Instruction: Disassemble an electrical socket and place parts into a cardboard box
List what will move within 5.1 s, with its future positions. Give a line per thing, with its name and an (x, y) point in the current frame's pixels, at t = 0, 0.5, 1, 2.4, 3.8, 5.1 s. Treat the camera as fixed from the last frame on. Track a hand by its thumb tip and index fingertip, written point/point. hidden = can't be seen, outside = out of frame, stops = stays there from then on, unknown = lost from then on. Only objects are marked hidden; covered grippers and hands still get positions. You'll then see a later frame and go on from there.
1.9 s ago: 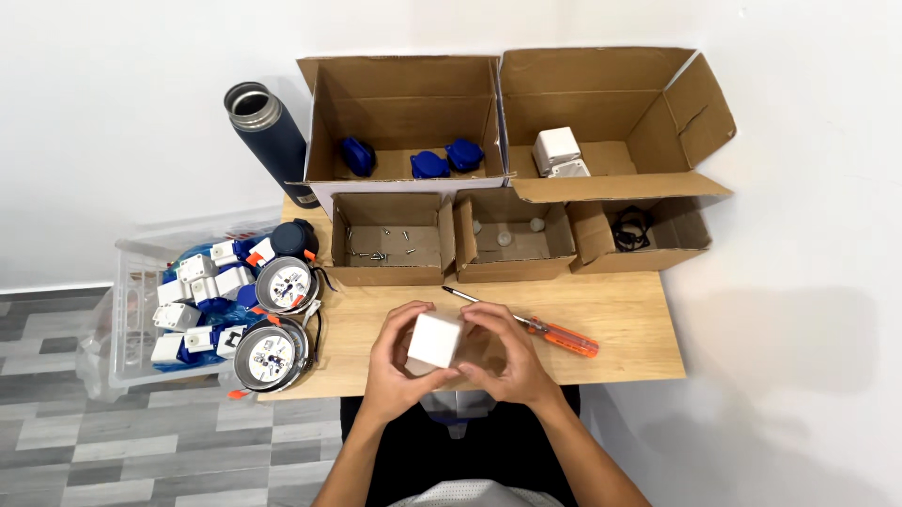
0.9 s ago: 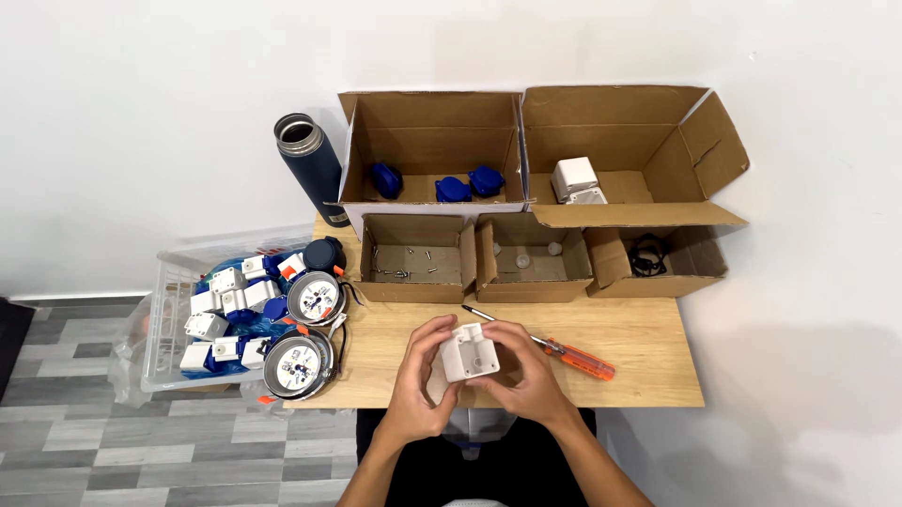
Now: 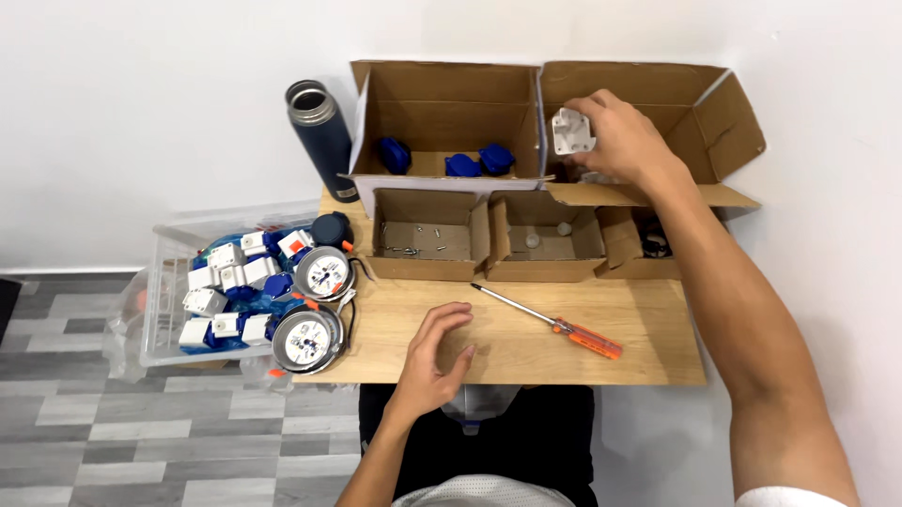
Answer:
white hollow socket housing: (572, 131) hidden hidden hidden (537, 161) hidden
white socket with blue lid: (259, 328) (259, 328) (259, 328) (261, 288) (470, 348) (479, 343)
left hand: (470, 345)/(473, 320) (472, 348)/(478, 324) (428, 448)/(436, 439) (273, 298)/(248, 279) (491, 346)/(478, 320) (493, 345)/(481, 314)
right hand: (576, 161)/(569, 107) (556, 169)/(557, 138) unknown

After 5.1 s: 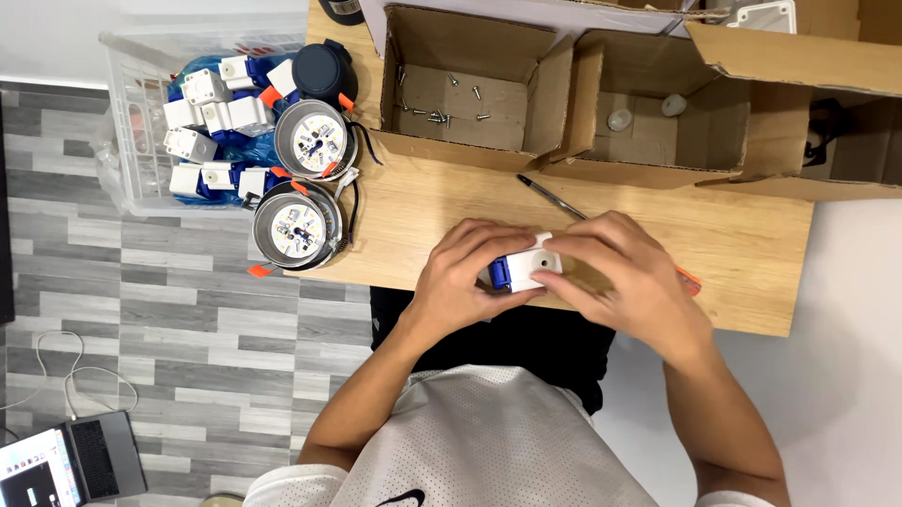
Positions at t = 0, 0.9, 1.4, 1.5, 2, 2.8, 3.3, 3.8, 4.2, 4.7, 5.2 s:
white threaded plastic cap: (544, 262) (544, 262) (543, 260) (543, 261) (543, 260) (541, 260) (542, 261) (542, 262) (560, 252) (589, 241) (607, 212)
right hand: (540, 269)/(541, 249) (530, 266)/(534, 253) (539, 281)/(534, 249) (533, 275)/(533, 253) (553, 266)/(530, 249) (542, 282)/(531, 246) (558, 276)/(527, 275) (544, 270)/(537, 257) (568, 260)/(548, 245) (566, 250)/(573, 233) (586, 220)/(579, 218)

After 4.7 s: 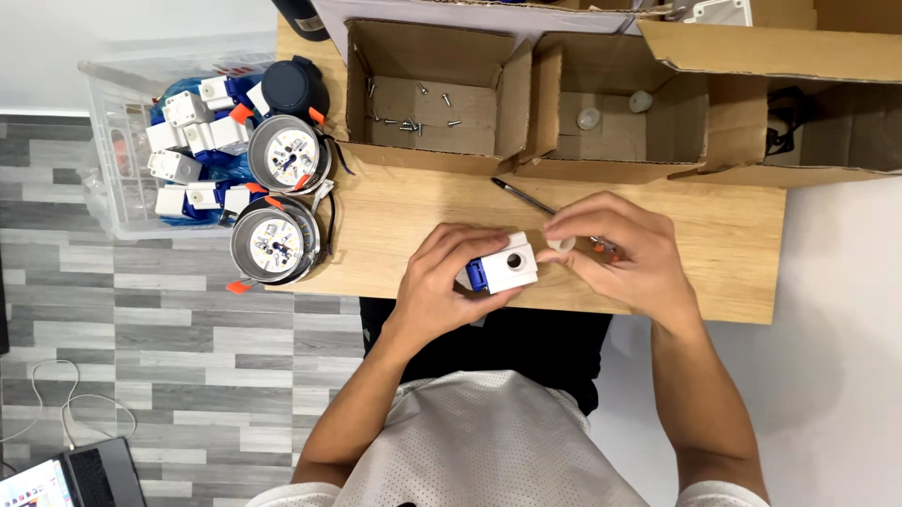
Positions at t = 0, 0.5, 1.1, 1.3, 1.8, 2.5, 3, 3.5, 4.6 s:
white socket with blue lid: (502, 268) (502, 265) (502, 265) (502, 265) (504, 264) (503, 264) (503, 264) (504, 264) (472, 251)
white threaded plastic cap: (561, 241) (573, 212) (588, 218) (598, 219) (588, 245) (581, 257) (588, 265) (587, 260) hidden
left hand: (523, 281)/(511, 241) (524, 280)/(511, 241) (523, 279)/(512, 241) (523, 280)/(513, 240) (525, 281)/(514, 240) (524, 280)/(514, 240) (525, 279)/(515, 240) (526, 279)/(515, 240) (510, 274)/(492, 221)
right hand: (540, 252)/(544, 234) (554, 221)/(546, 219) (564, 233)/(580, 216) (600, 229)/(586, 204) (561, 264)/(592, 238) (549, 270)/(593, 289) (553, 280)/(619, 314) (547, 271)/(589, 275) (619, 263)/(643, 249)

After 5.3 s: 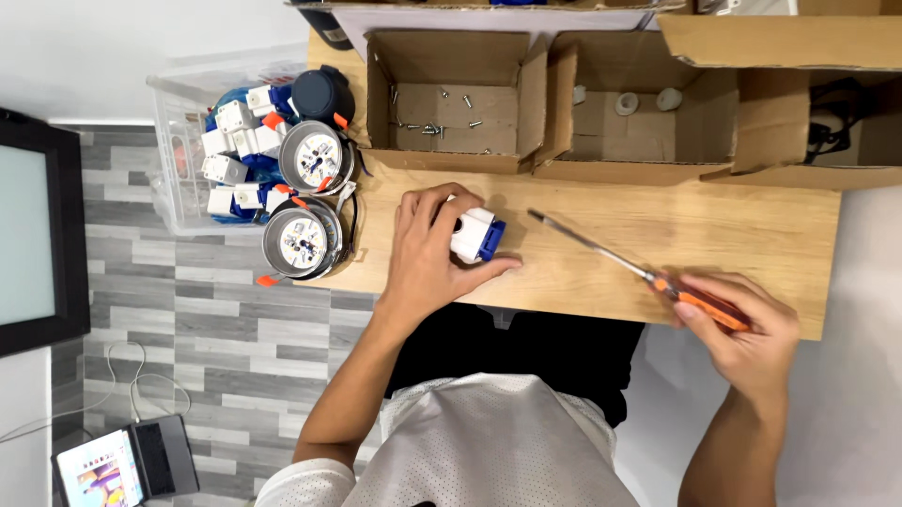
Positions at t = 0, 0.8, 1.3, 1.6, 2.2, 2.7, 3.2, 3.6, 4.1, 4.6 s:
orange-handled screwdriver: (647, 276) (613, 302) (609, 300) (615, 294) (626, 291) (622, 293) (619, 295) (615, 294) (615, 290) (622, 285)
left hand: (521, 267)/(480, 204) (497, 262)/(480, 206) (499, 261)/(479, 207) (497, 260)/(478, 208) (503, 260)/(477, 206) (501, 259)/(478, 206) stops
right hand: (677, 301)/(688, 278) (653, 324)/(648, 300) (640, 333)/(639, 294) (666, 317)/(665, 280) (685, 301)/(682, 287) (684, 299)/(670, 289) (659, 320)/(674, 306) (682, 296)/(662, 299) (663, 321)/(671, 284) (665, 318)/(683, 312)

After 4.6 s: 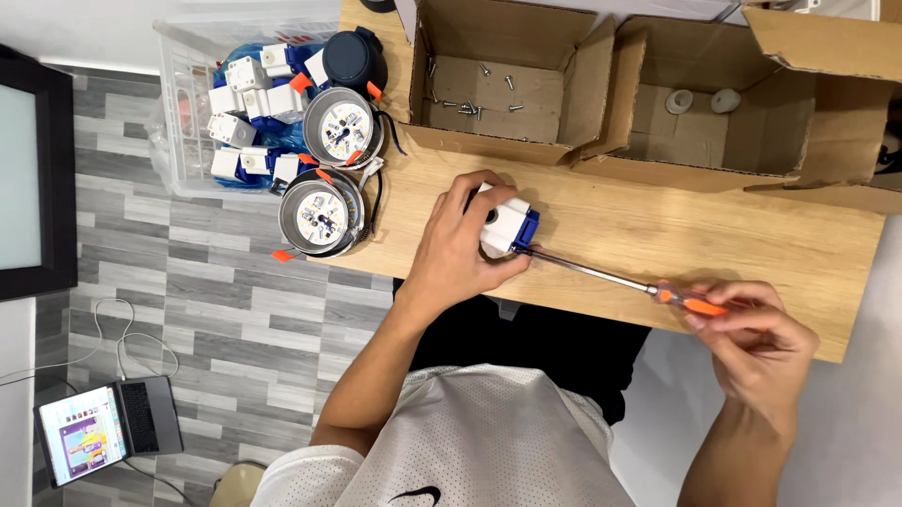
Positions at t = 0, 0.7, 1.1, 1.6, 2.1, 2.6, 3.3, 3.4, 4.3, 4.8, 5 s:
orange-handled screwdriver: (648, 289) (647, 293) (643, 298) (643, 297) (644, 303) (647, 301) (670, 299) (673, 298) (693, 259) (693, 253) (702, 251)
left hand: (525, 253)/(515, 194) (524, 254)/(515, 195) (533, 251)/(515, 194) (529, 250)/(513, 193) (531, 249)/(513, 193) (529, 251)/(513, 193) (528, 255)/(512, 193) (545, 263)/(513, 193) (462, 182)/(446, 197) (514, 233)/(509, 183) (525, 260)/(515, 198)
right hand: (691, 326)/(713, 322) (692, 328)/(708, 328) (705, 317)/(693, 307) (688, 336)/(702, 301) (689, 346)/(705, 345) (695, 340)/(704, 324) (733, 345)/(755, 343) (742, 346)/(765, 341) (786, 275)/(790, 260) (791, 269)/(782, 257) (811, 266)/(785, 257)

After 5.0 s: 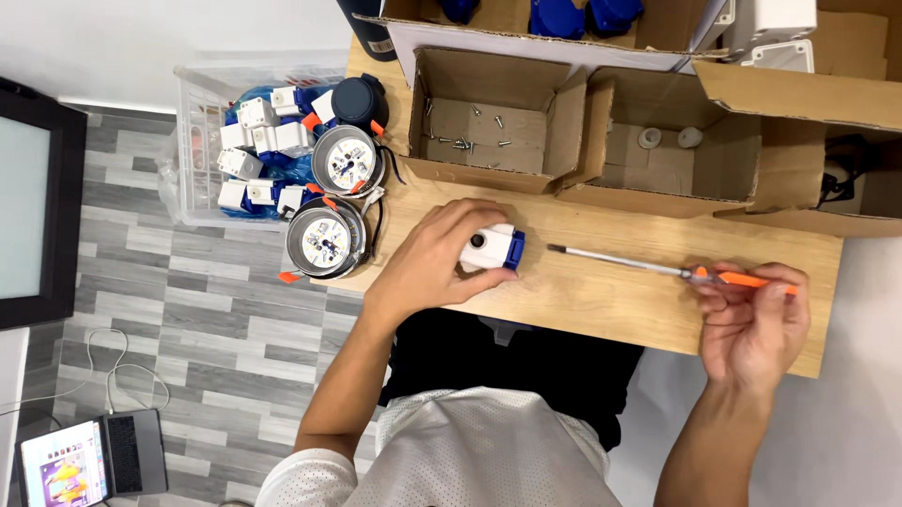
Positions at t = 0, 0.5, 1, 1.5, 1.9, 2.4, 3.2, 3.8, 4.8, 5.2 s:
orange-handled screwdriver: (679, 272) (654, 274) (647, 275) (641, 279) (640, 279) (635, 282) (634, 279) (636, 284) stops
left hand: (515, 279)/(505, 222) (528, 280)/(516, 236) (521, 274)/(518, 242) (516, 274)/(513, 245) (515, 278)/(513, 248) stops
right hand: (776, 283)/(754, 276) (756, 275)/(740, 277) (742, 274)/(731, 276) (735, 264)/(710, 308) (715, 269)/(708, 296) (689, 294)/(693, 281) (678, 291)/(684, 274) (701, 276)/(688, 282) (691, 307)/(712, 285) (722, 275)/(684, 285)

